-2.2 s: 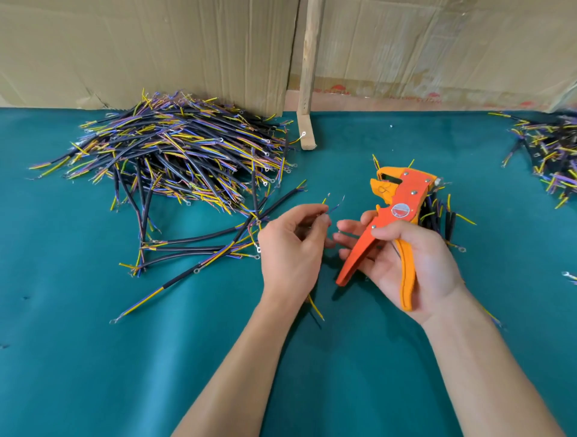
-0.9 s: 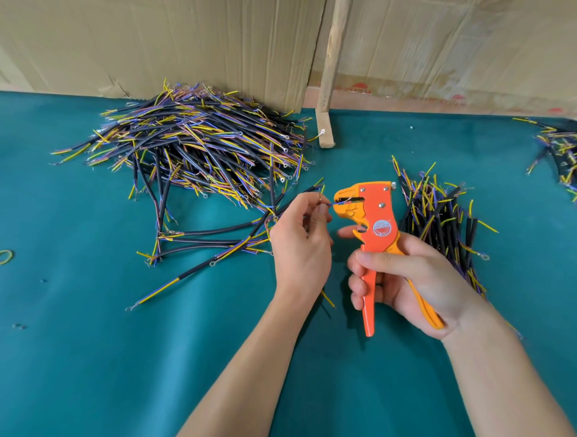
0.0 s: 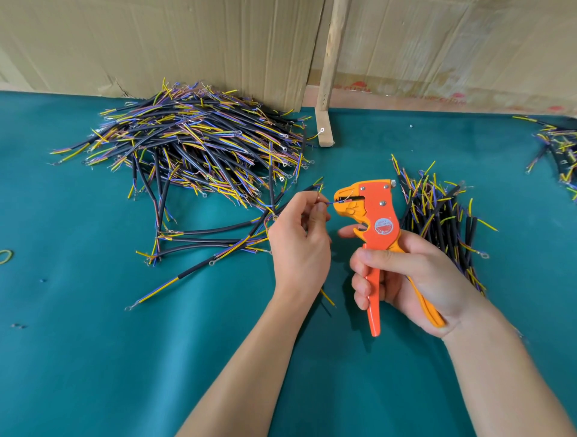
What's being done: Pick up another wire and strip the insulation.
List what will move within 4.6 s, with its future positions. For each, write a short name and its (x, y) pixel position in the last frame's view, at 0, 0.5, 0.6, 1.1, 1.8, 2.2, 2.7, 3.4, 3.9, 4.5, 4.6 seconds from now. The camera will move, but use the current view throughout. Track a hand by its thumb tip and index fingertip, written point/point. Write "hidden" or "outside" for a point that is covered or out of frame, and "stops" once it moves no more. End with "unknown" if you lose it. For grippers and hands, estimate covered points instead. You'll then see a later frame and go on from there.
orange wire stripper: (382, 240) (382, 239) (381, 240) (381, 240) (384, 236) (396, 226) (419, 222) (419, 222) (413, 224) (403, 226) (406, 225)
black sleeved wire with coloured leads: (308, 243) (308, 244) (308, 243) (308, 243) (308, 244) (308, 242) (323, 255) (325, 254) (322, 253) (312, 247) (316, 247)
left hand: (317, 205)/(327, 206) (316, 207)/(327, 206) (316, 206)/(327, 206) (317, 205)/(327, 207) (321, 205)/(330, 207) (317, 206)/(327, 208) (345, 222)/(356, 225) (345, 223)/(355, 226) (343, 221)/(353, 225) (324, 209)/(333, 211) (325, 213)/(334, 212)
right hand: (356, 255)/(338, 237) (355, 254)/(338, 239) (354, 255)/(338, 238) (354, 256)/(337, 239) (351, 246)/(337, 233) (366, 242)/(349, 230) (398, 233)/(383, 217) (393, 233)/(381, 219) (389, 234)/(377, 221) (378, 242)/(364, 226) (384, 237)/(369, 224)

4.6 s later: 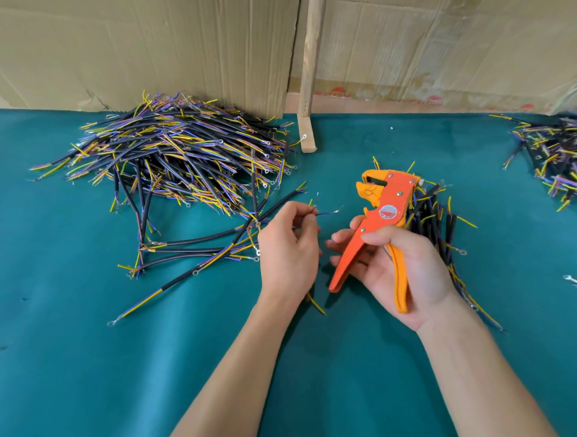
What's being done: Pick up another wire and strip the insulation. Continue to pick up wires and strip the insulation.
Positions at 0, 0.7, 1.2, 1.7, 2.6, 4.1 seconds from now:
orange wire stripper: (383, 226) (383, 222) (382, 220) (403, 221) (380, 222) (398, 219)
black sleeved wire with coloured leads: hidden hidden hidden hidden (323, 253) (326, 271)
left hand: (306, 217)/(315, 216) (378, 192)/(374, 201) (248, 137)/(261, 135) (238, 134)/(248, 140) (318, 280)/(334, 278) (329, 221)/(333, 224)

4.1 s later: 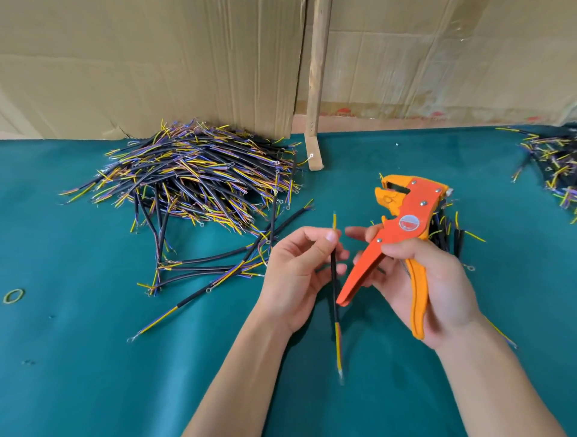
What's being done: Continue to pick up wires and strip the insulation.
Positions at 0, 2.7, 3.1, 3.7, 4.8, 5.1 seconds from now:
orange wire stripper: (403, 238) hidden hidden (489, 228) (420, 230) (400, 239)
black sleeved wire with coloured leads: (334, 288) (385, 233) (385, 231) (394, 235) (320, 285) (313, 287)
left hand: (336, 239)/(340, 243) (362, 279)/(368, 276) (362, 279)/(381, 268) (370, 317)/(389, 292) (340, 245)/(351, 246) (335, 238)/(354, 239)

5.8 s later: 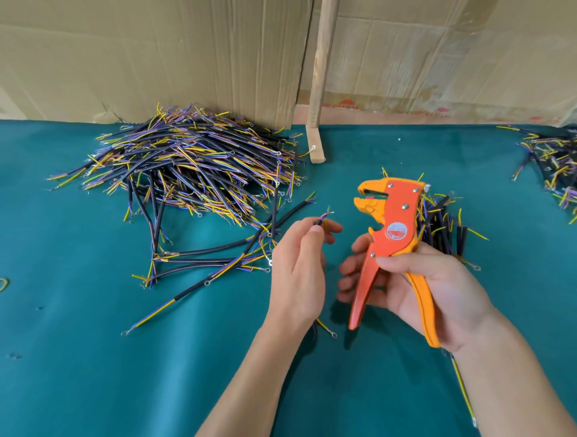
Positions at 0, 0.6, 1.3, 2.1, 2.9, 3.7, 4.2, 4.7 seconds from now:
orange wire stripper: (393, 245) (385, 256) (386, 257) (384, 261) (381, 262) (388, 256) (397, 234) (402, 240)
black sleeved wire with coloured leads: (305, 268) (300, 259) (296, 262) (298, 261) (295, 262) (295, 260) (292, 264) (295, 264)
left hand: (315, 231)/(340, 234) (324, 225)/(330, 221) (319, 227)/(326, 223) (320, 235)/(328, 227) (316, 235)/(326, 227) (318, 232)/(326, 226) (304, 225)/(313, 225) (308, 225)/(316, 226)
right hand: (374, 266)/(349, 252) (361, 279)/(341, 268) (362, 274)/(345, 272) (357, 281)/(352, 282) (349, 276)/(354, 285) (349, 264)/(364, 280) (374, 240)/(355, 220) (353, 238)/(382, 269)

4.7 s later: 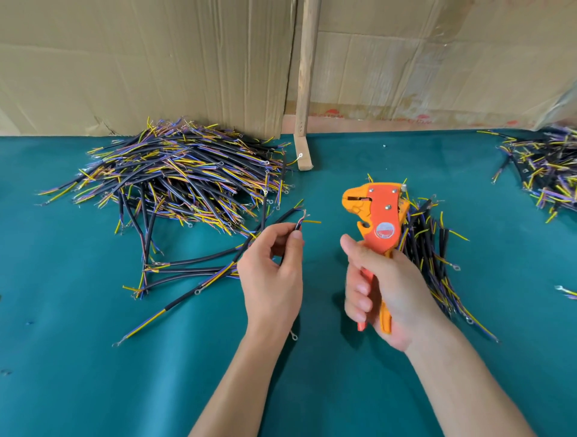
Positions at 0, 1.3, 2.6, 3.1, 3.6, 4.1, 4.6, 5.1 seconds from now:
orange wire stripper: (382, 243) (392, 233) (405, 229) (416, 226) (421, 226) (461, 229) (446, 225) (386, 234)
black sleeved wire with coloured leads: hidden (304, 238) (325, 292) (329, 294) (326, 278) (357, 267) (343, 233) (300, 211)
left hand: (295, 232)/(303, 232) (304, 213)/(301, 215) (337, 264)/(334, 257) (334, 264)/(337, 252) (337, 257)/(340, 240) (351, 299)/(357, 268) (339, 269)/(334, 265) (317, 245)/(310, 249)
right hand: (336, 243)/(366, 272) (363, 271)/(351, 240) (384, 270)/(363, 228) (391, 264)/(373, 223) (390, 262)/(378, 223) (425, 243)/(424, 209) (408, 254)/(403, 217) (375, 281)/(346, 247)

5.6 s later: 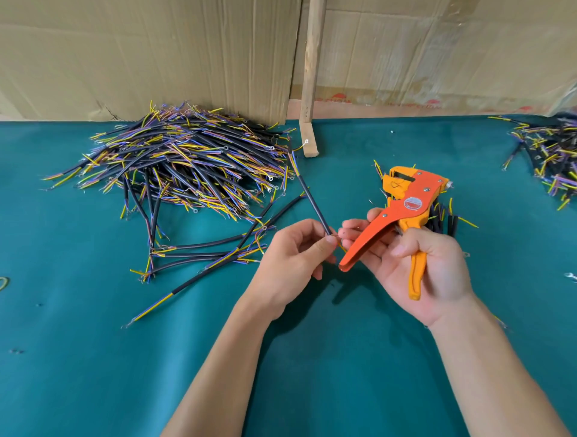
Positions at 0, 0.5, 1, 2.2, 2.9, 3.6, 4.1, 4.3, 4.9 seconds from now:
orange wire stripper: (405, 215) (406, 216) (391, 221) (417, 214) (423, 212) (361, 248) stops
black sleeved wire with coloured leads: (314, 203) (332, 194) (338, 206) (315, 291) (331, 297) (297, 258) (289, 259) stops
left hand: (332, 238)/(330, 249) (326, 241)/(335, 233) (324, 234)/(333, 238) (353, 254)/(351, 240) (351, 276)/(347, 234) (307, 237)/(307, 209) (302, 236)/(307, 210) stops
right hand: (392, 255)/(364, 218) (391, 256)/(363, 219) (378, 263)/(349, 233) (392, 251)/(373, 220) (397, 249)/(377, 221) (342, 274)/(327, 264) (333, 277)/(331, 271) (335, 272)/(333, 269) (333, 266)/(343, 273)

